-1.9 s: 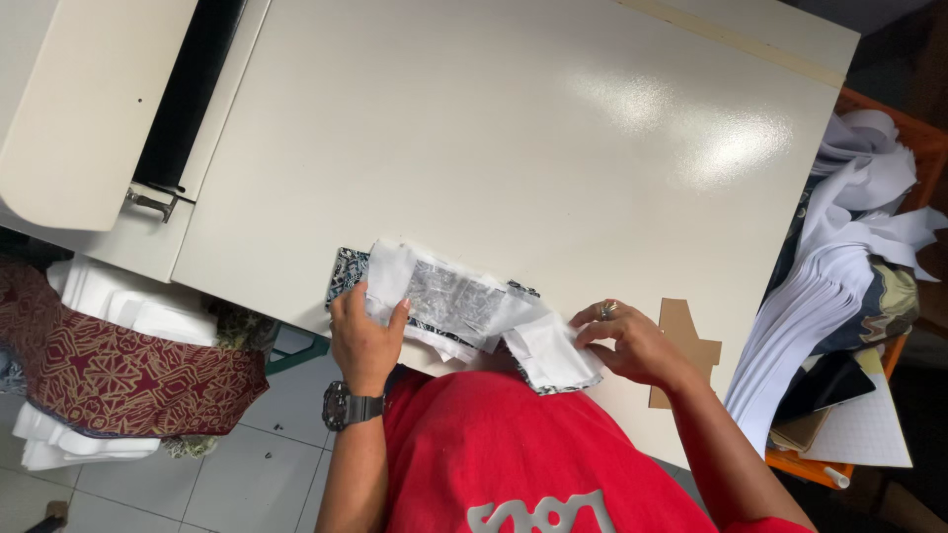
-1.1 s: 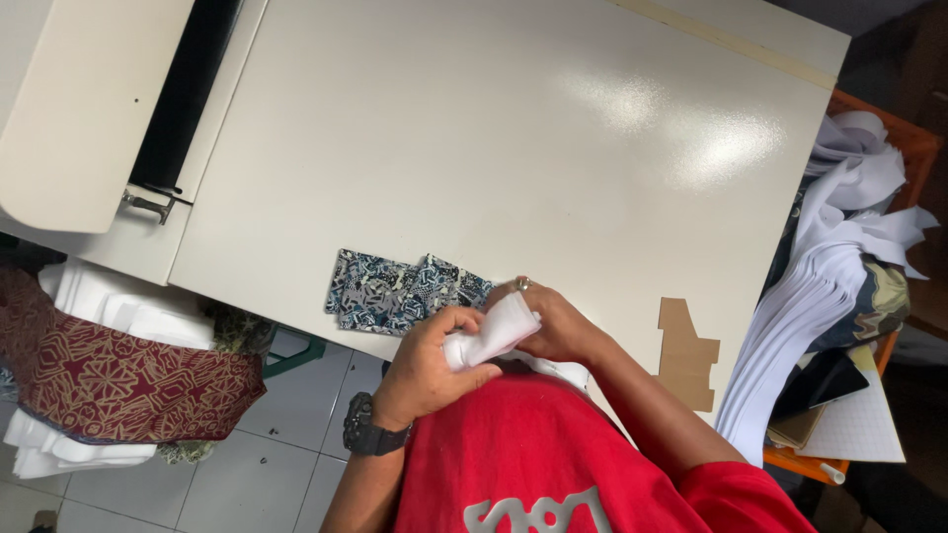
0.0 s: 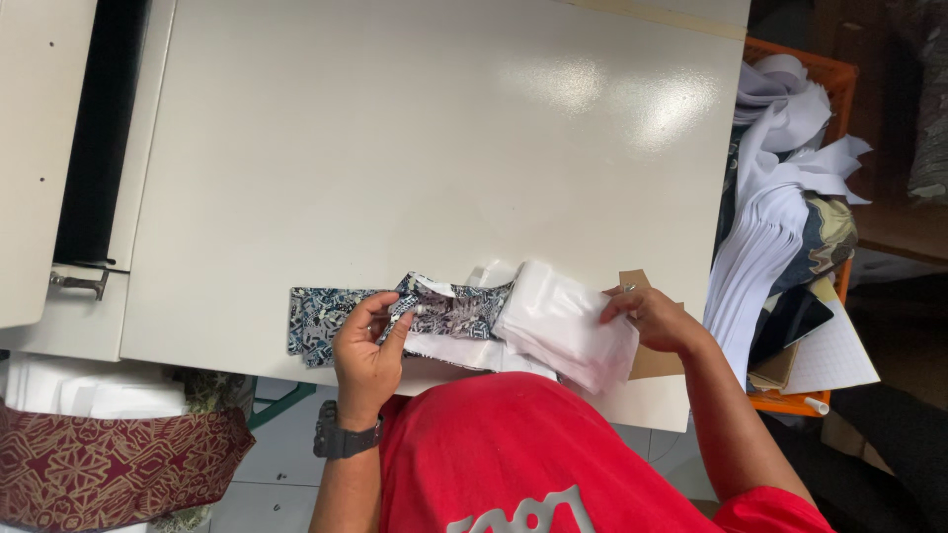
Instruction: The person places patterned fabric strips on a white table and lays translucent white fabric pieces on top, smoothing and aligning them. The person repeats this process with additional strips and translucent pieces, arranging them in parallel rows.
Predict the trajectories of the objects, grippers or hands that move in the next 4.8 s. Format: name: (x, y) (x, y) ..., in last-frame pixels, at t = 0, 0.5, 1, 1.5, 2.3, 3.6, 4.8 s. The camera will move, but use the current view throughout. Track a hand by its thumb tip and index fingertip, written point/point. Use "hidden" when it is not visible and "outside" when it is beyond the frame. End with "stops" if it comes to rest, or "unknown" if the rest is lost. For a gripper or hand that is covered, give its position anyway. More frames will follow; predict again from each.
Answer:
long blue patterned fabric strip: (452, 308) (455, 315) (456, 305) (527, 355) (503, 345) (345, 396) (370, 386)
folded stack of white interfacing: (567, 326) (598, 315) (615, 343) stops
left hand: (409, 317)/(398, 299) (408, 332)/(395, 304) (325, 315)/(302, 289) (421, 377)/(380, 305) (466, 376)/(501, 346) outside/(10, 400) outside
right hand: (622, 330)/(602, 322) (594, 327)/(593, 253) (572, 291)/(551, 280) (640, 321)/(618, 267) (561, 420)/(511, 356) (593, 360)/(585, 367) (671, 302)/(661, 311)

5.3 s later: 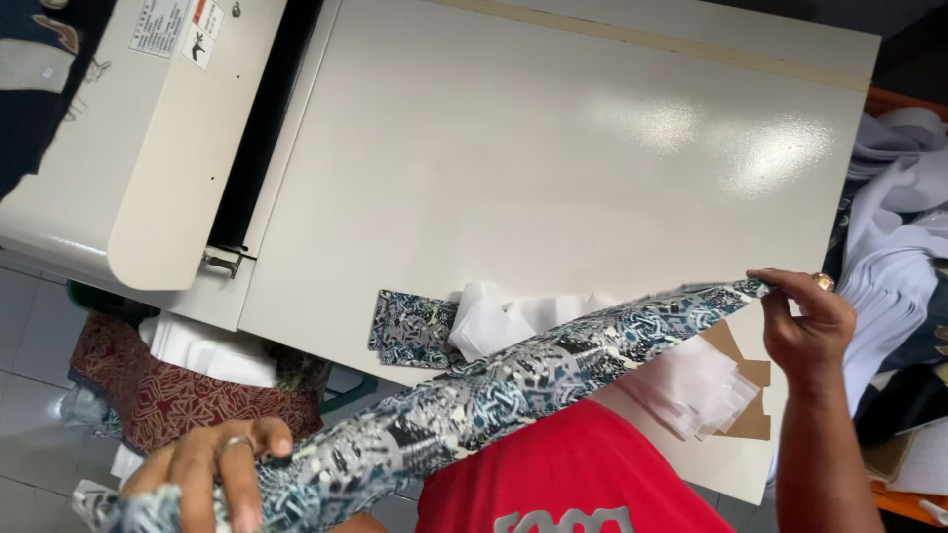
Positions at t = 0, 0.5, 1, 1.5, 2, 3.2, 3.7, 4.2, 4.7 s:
long blue patterned fabric strip: (474, 403) (488, 411) (509, 399) (521, 220) (558, 208) stops
translucent white strip with pen mark: (548, 314) (548, 314) (548, 314) (548, 314) (548, 314) (522, 318) (586, 324) (628, 346) (620, 338)
short translucent white piece: (484, 320) (484, 320) (484, 320) (484, 320) (505, 290) (379, 347) (425, 337) stops
left hand: (158, 527)/outside outside outside (326, 201)/(320, 194) (492, 320)/(467, 251) (394, 296)/(388, 310) (568, 341)/(553, 273) (568, 329)/(570, 324) (551, 304)/(546, 317)
right hand: (770, 290)/(761, 279) (745, 311)/(738, 306) (779, 297)/(796, 309) (761, 217)/(764, 205) (618, 273)/(627, 249) (677, 293)/(665, 276) (695, 343)/(690, 342) (747, 311)/(745, 309) (728, 304)/(721, 298)

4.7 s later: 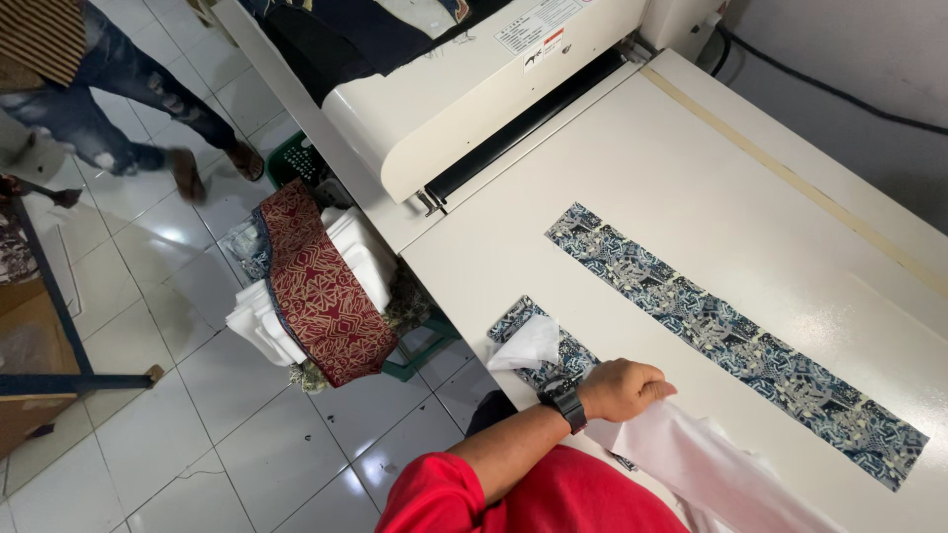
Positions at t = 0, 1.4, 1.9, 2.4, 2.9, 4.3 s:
translucent white strip with pen mark: (696, 462) (682, 442) (648, 428) (625, 418) stops
long translucent white strip: hidden (814, 500) outside outside (862, 421) (679, 281)
left hand: (674, 391)/(654, 396) (622, 387)/(625, 381) (579, 370)/(599, 365) (823, 491)/(886, 390) (639, 348)/(639, 350) (591, 199)/(583, 204)
right hand: (819, 512)/(813, 502) outside outside outside outside (768, 347)/(770, 355)

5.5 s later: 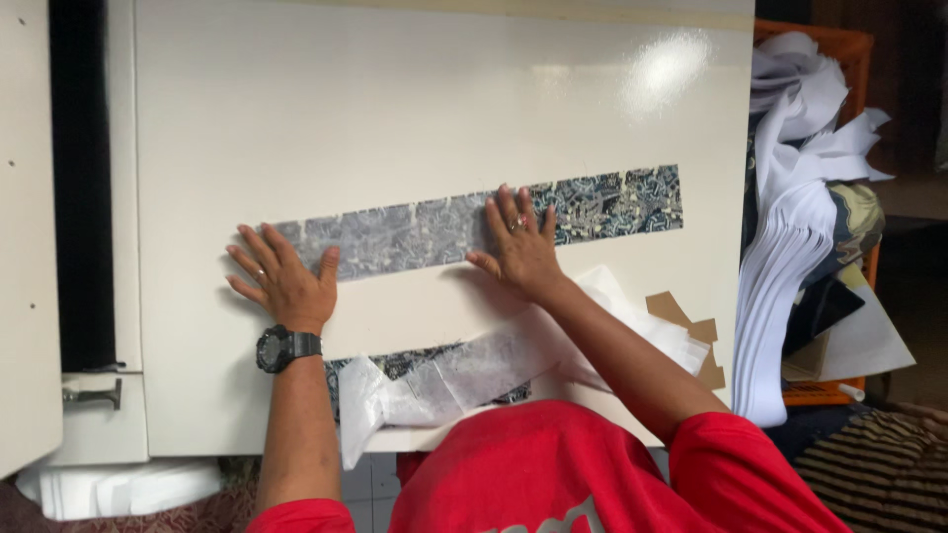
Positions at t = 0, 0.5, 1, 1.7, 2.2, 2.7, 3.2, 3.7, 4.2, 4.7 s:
translucent white strip with pen mark: (481, 367) (482, 356) (489, 348) stops
short translucent white piece: (361, 406) (347, 417) (341, 480) (577, 303) (628, 215) (642, 205) (644, 204) (650, 202) (661, 204) (635, 211)
left hand: (337, 243)/(260, 219) (353, 403)/(332, 398) (313, 454)/(328, 437) (494, 282)/(492, 259) (544, 205)/(536, 190) (551, 208)/(547, 177) (550, 210)/(547, 179) (554, 209)/(553, 179) (553, 217)/(553, 195) (572, 276)/(551, 214)
right hand: (467, 255)/(490, 193) (562, 309)/(569, 293) (517, 435)/(488, 326) (622, 308)/(620, 295) (659, 213)/(670, 198) (658, 199)/(692, 154) (681, 185)/(697, 147) (674, 176)/(693, 151) (696, 171)/(704, 161) (612, 235)/(642, 191)

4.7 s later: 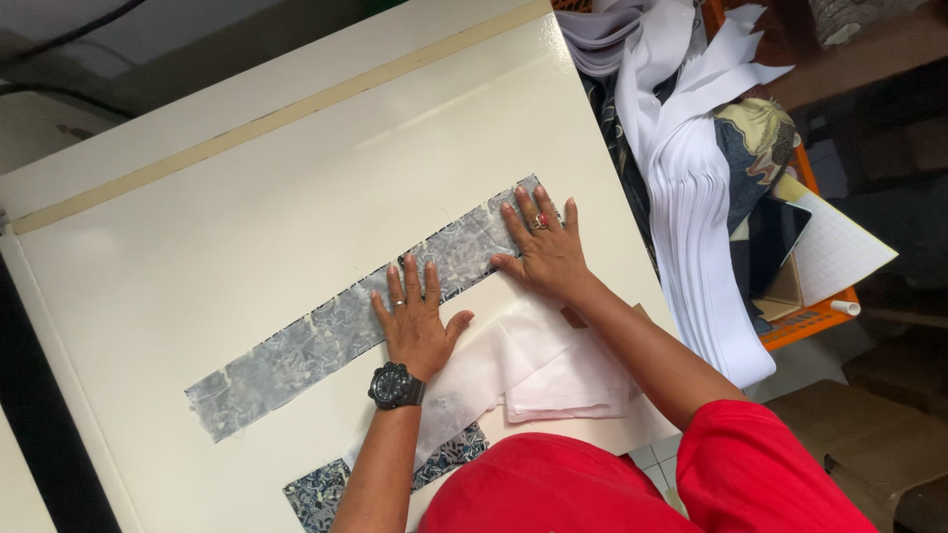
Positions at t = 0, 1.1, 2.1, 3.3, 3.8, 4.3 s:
long translucent white strip: (293, 355) (300, 364) (309, 357) (313, 359) (310, 362) (303, 363)
short translucent white piece: (477, 243) (458, 253) (443, 271) stops
left hand: (471, 312)/(429, 263) (422, 324)/(391, 295) (205, 414)/(202, 425) (197, 418)/(205, 426) (196, 420)/(206, 428) (179, 425)/(194, 426)
right hand: (494, 258)/(508, 204) (426, 313)/(420, 283) (401, 308)/(418, 301) (395, 290)/(409, 287) (391, 295)/(406, 280) (392, 301)/(402, 288)

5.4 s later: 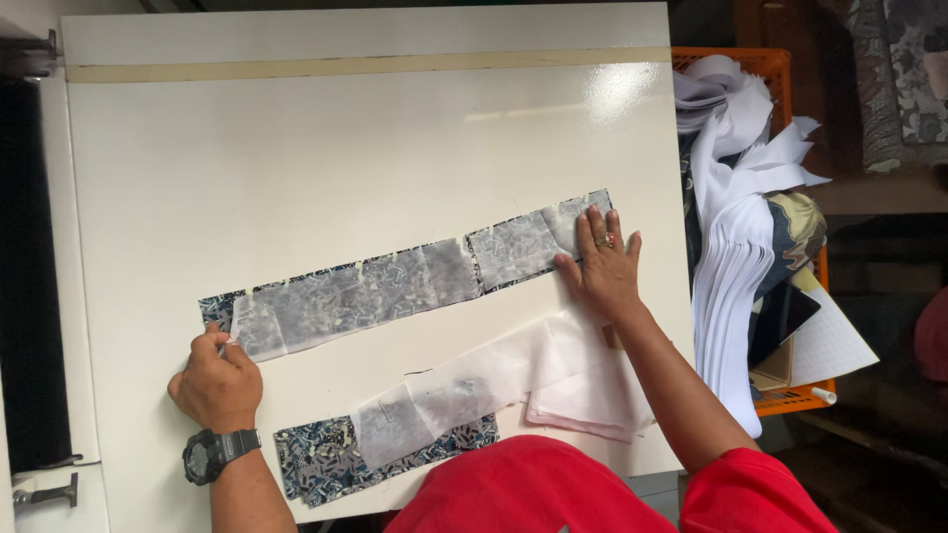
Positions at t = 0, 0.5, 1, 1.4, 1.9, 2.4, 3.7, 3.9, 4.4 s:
long translucent white strip: (355, 298) (347, 298) (315, 345) (340, 304) (335, 297) (387, 321) (342, 299) stops
left hand: (229, 345)/(222, 343) (223, 342)/(217, 340) (191, 378)/(191, 373) (195, 330)/(196, 333) (197, 323)/(186, 329) (403, 323)/(379, 297) (216, 327)/(214, 331) stops
right hand: (557, 257)/(582, 216) (550, 253)/(580, 213) (389, 316)/(370, 267) (463, 260)/(475, 256) (458, 258)/(474, 253) (397, 345)/(391, 293) (475, 260)/(475, 254) (471, 264)/(479, 253) (478, 265)/(487, 254)

